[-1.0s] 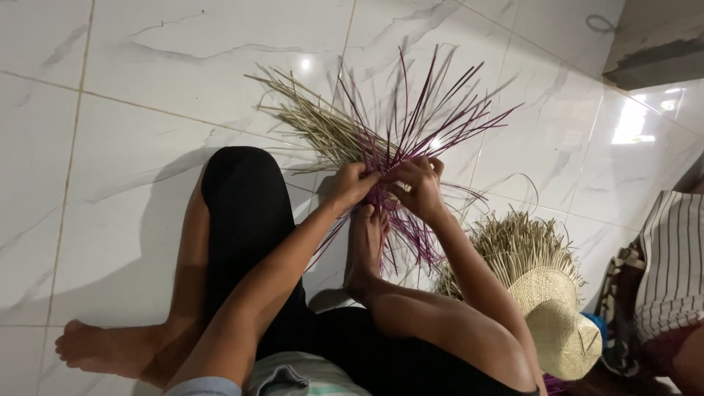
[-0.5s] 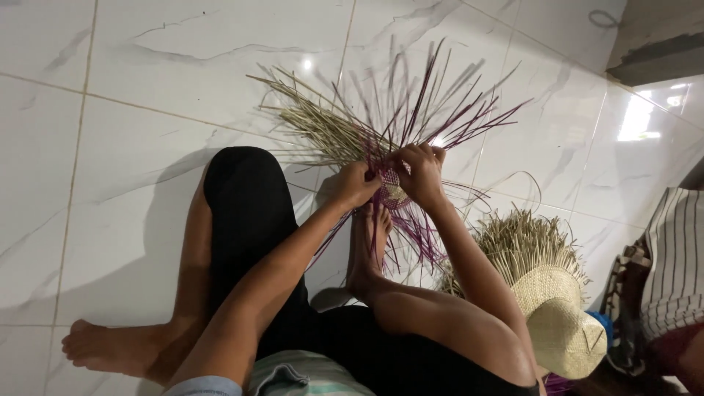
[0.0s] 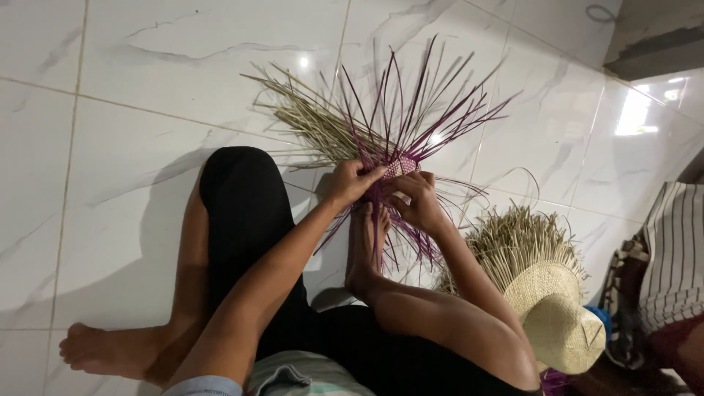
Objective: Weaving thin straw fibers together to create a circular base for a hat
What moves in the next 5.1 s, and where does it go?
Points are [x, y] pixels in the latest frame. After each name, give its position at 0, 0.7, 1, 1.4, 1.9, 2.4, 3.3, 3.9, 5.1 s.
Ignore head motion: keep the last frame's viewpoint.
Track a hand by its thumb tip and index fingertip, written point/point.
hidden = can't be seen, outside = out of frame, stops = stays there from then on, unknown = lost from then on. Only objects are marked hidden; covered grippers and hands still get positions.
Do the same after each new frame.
purple and natural straw woven hat base: [396, 178] [400, 182] [398, 183] [401, 187] [403, 188] [403, 189] [404, 188] [405, 179] [413, 189]
left hand: [381, 172]/[367, 183] [369, 180]/[369, 174] [374, 181]/[374, 176] [371, 182]/[368, 181] [374, 185]/[373, 180] [372, 187]/[367, 181] [371, 187]/[370, 183] [360, 178]/[355, 180] [396, 183]/[380, 196]
right hand: [384, 201]/[386, 198] [448, 256]/[444, 254] [395, 171]/[390, 161] [387, 186]/[392, 179] [388, 184]/[396, 178] [382, 187]/[387, 179] [373, 188]/[377, 164] [383, 187]/[396, 202] [456, 222]/[453, 223]

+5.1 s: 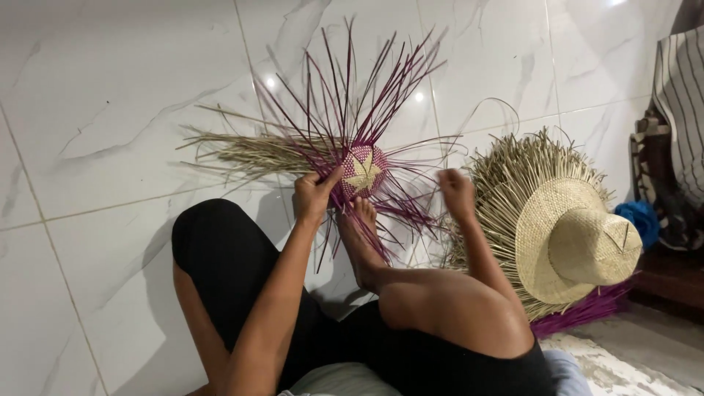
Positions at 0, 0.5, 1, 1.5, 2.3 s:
left hand: [343, 170]/[334, 190] [342, 170]/[332, 178] [306, 195]/[296, 192] [311, 216]/[302, 211] [327, 213]/[324, 206]
right hand: [438, 174]/[438, 175] [448, 150]/[450, 152] [458, 132]/[458, 135] [436, 144]/[436, 146] [421, 149]/[412, 144]

